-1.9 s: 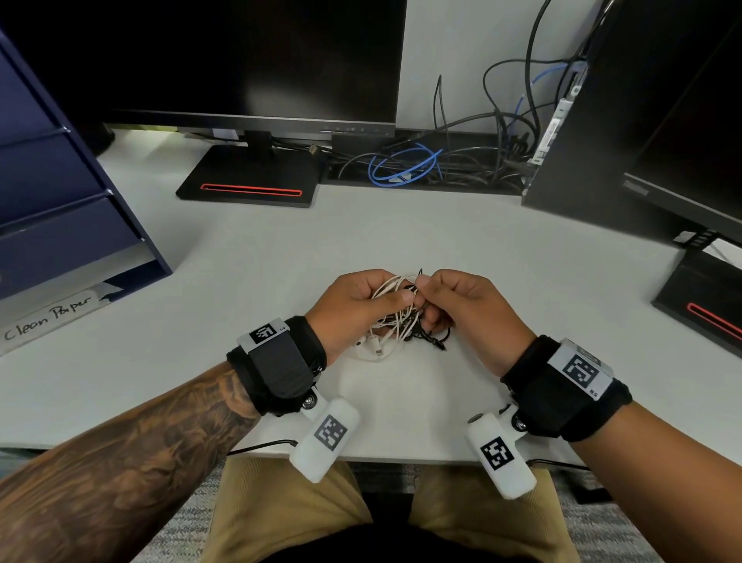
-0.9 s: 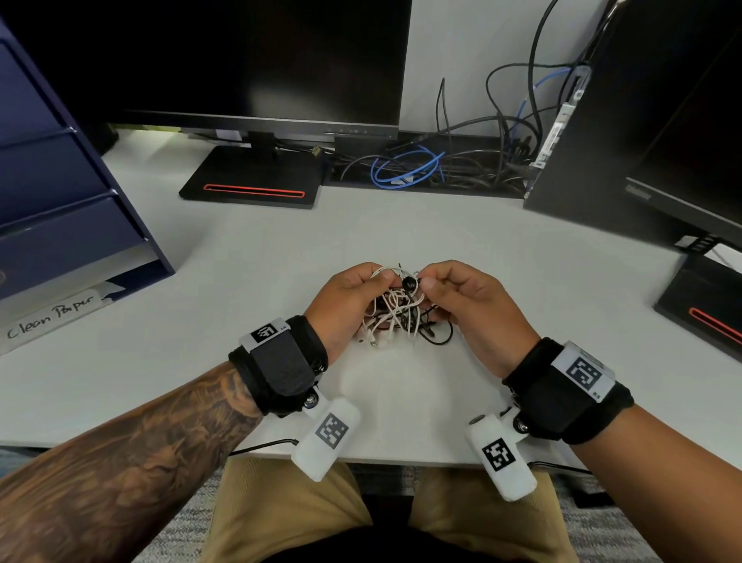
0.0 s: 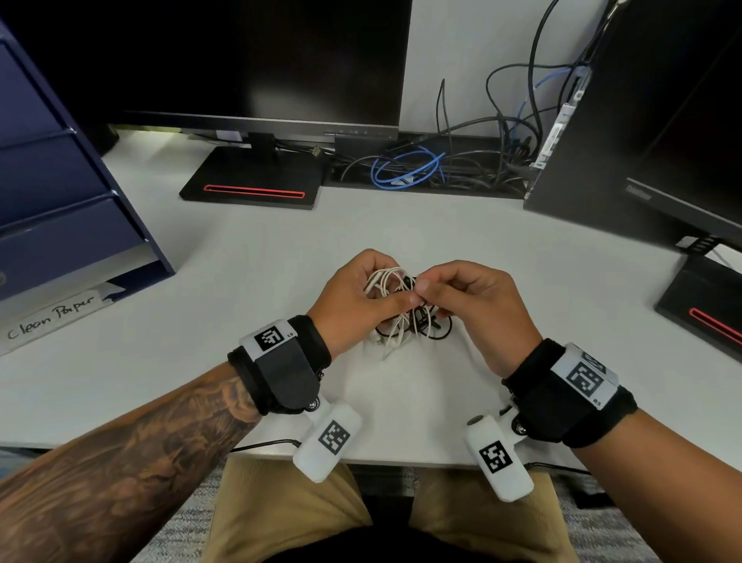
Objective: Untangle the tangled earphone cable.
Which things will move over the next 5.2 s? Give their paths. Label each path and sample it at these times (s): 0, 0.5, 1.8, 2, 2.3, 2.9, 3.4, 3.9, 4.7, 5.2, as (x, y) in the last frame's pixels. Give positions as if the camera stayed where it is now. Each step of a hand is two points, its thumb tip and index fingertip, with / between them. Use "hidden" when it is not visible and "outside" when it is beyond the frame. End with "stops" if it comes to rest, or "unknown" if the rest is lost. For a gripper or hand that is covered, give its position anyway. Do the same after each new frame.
left hand: (414, 296)/(399, 280) (402, 286)/(406, 282) (405, 280)/(400, 288) (400, 275)/(397, 287) (395, 274)/(392, 287) (409, 275)/(410, 282) (402, 280)/(414, 264) (405, 276)/(407, 279) (404, 269)/(393, 274) (394, 264)/(395, 270)
right hand: (423, 283)/(420, 287) (420, 289)/(421, 287) (409, 287)/(410, 280) (415, 287)/(410, 274) (425, 281)/(409, 270) (414, 297)/(429, 287) (420, 291)/(424, 276) (422, 283)/(423, 264) (407, 294)/(414, 278) (421, 289)/(422, 273)

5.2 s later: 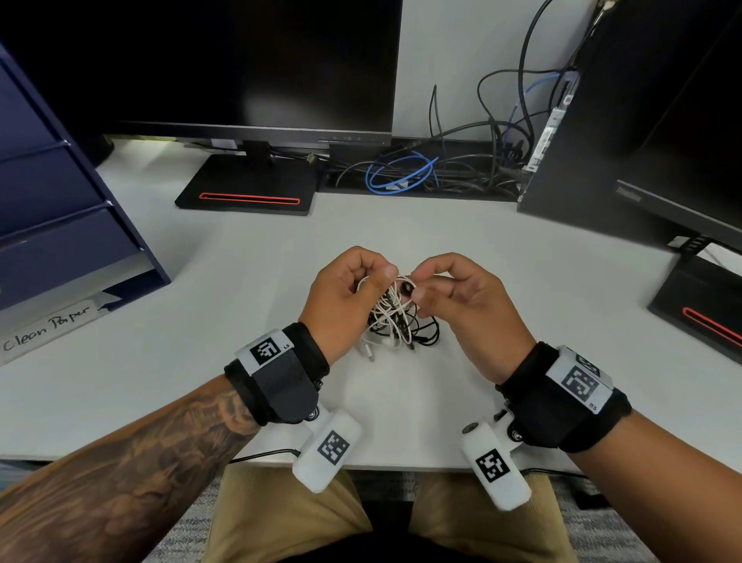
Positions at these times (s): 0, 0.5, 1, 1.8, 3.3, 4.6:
white earphone cable: (388, 313) (380, 309) (378, 299) (388, 287) (354, 234) (328, 255)
black earphone cable: (415, 323) (401, 310) (402, 300) (409, 316) (382, 226) (380, 238)
left hand: (389, 269)/(389, 275) (378, 255)/(374, 263) (362, 247)/(360, 257) (380, 251)/(379, 245) (309, 204)/(307, 216) (286, 210)/(292, 224)
right hand: (416, 293)/(416, 277) (407, 290)/(417, 287) (439, 279)/(429, 304) (404, 300)/(413, 294) (497, 213)/(509, 225) (527, 220)/(534, 224)

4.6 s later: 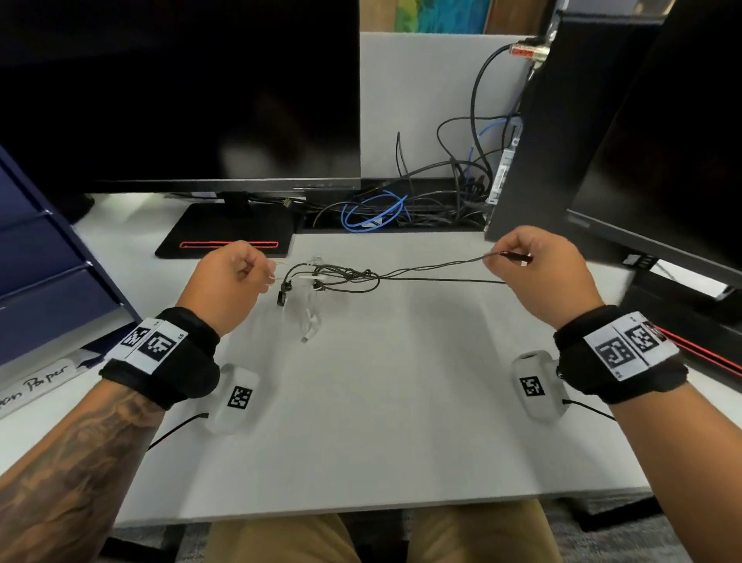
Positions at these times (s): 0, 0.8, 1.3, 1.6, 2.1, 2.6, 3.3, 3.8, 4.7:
white earphone cable: (305, 297) (361, 304) (365, 303) (368, 302) (385, 339) (383, 320) (387, 320) (426, 307) (423, 290)
black earphone cable: (354, 277) (414, 290) (428, 287) (397, 269) (378, 291) (372, 288) (381, 284) (374, 297) (360, 305)
left hand: (263, 258)/(269, 270) (337, 259)/(344, 266) (443, 278)/(449, 272) (382, 239)/(393, 242) (360, 254)/(370, 255) (345, 257)/(354, 257) (369, 279)/(375, 295) (357, 264)/(361, 283) (361, 261)/(359, 247)
right hand: (488, 253)/(494, 256) (510, 249)/(504, 245) (477, 228)/(460, 193) (547, 177)/(545, 166) (560, 202)/(556, 197) (537, 207)/(548, 234) (466, 270)/(468, 242) (427, 304)/(432, 316) (445, 282)/(430, 284)

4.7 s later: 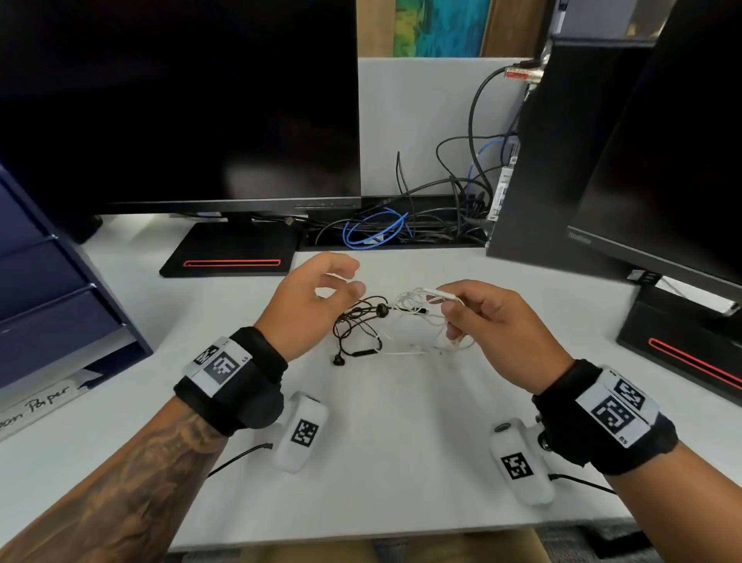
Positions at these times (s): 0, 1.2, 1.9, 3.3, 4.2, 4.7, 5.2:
white earphone cable: (423, 309) (371, 317) (375, 303) (381, 323) stops
black earphone cable: (359, 325) (354, 336) (361, 338) (369, 369) (389, 365) (380, 363) (375, 366)
left hand: (361, 280)/(358, 267) (346, 286)/(357, 302) (356, 279)/(359, 292) (372, 318)/(369, 333) (369, 327)/(381, 321) (363, 325)/(374, 323) (366, 325)/(375, 323)
right hand: (445, 301)/(430, 303) (434, 328)/(428, 312) (419, 348)/(409, 331) (390, 347)/(383, 353) (410, 342)/(399, 336) (424, 335)/(419, 334) (379, 354)/(391, 355)

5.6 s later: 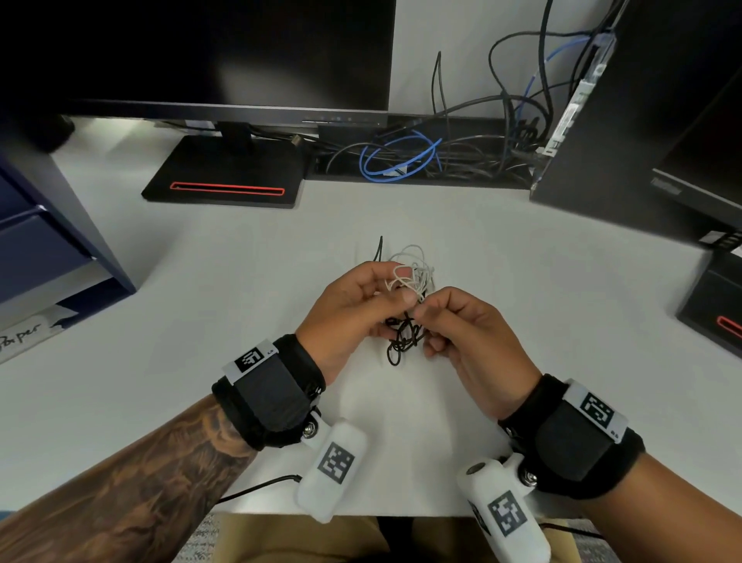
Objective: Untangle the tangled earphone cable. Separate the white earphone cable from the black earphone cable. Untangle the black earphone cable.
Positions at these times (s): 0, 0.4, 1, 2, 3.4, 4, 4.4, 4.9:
white earphone cable: (410, 275) (419, 283) (418, 284) (423, 273) (350, 258) (315, 245) stops
black earphone cable: (402, 332) (405, 338) (407, 343) (405, 329) (452, 305) (444, 325) (442, 331) (436, 329)
left hand: (409, 293)/(412, 275) (412, 282)/(419, 286) (406, 291)/(417, 296) (392, 280)/(401, 285) (351, 231)/(349, 207) (389, 273)/(398, 276) (429, 317)/(431, 319) (419, 290)/(422, 288)
right hand: (419, 314)/(422, 320) (417, 314)/(426, 324) (414, 320)/(422, 325) (420, 309)/(428, 311) (482, 258)/(492, 229) (484, 315)/(465, 300) (477, 302)/(460, 289) (462, 343)/(452, 338)

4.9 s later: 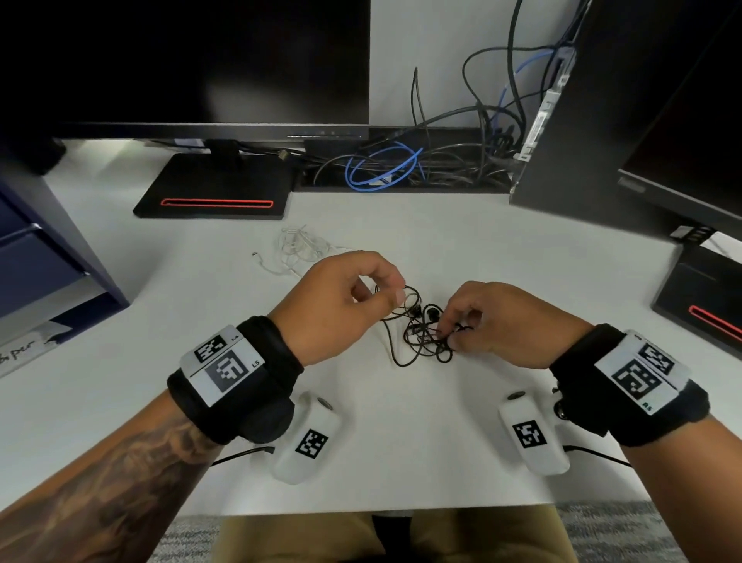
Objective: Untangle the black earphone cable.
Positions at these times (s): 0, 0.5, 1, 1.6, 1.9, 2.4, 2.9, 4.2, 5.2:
black earphone cable: (421, 327) (412, 306) (404, 290) (404, 293) (414, 311) (409, 291) (401, 307) (404, 295) (406, 303)
left hand: (402, 290)/(405, 288) (405, 298)/(409, 279) (380, 258)/(384, 265) (380, 256)/(386, 259) (389, 264)/(394, 264) (363, 263)/(371, 260) (359, 279)/(383, 269) (395, 302)/(399, 286) (376, 285)/(383, 284)
right hand: (448, 341)/(437, 336) (436, 287)/(431, 277) (435, 277)/(437, 275) (433, 286)/(441, 273) (420, 288)/(413, 292) (436, 276)/(442, 281) (424, 300)/(429, 293) (424, 293)/(415, 296) (450, 290)/(437, 281)

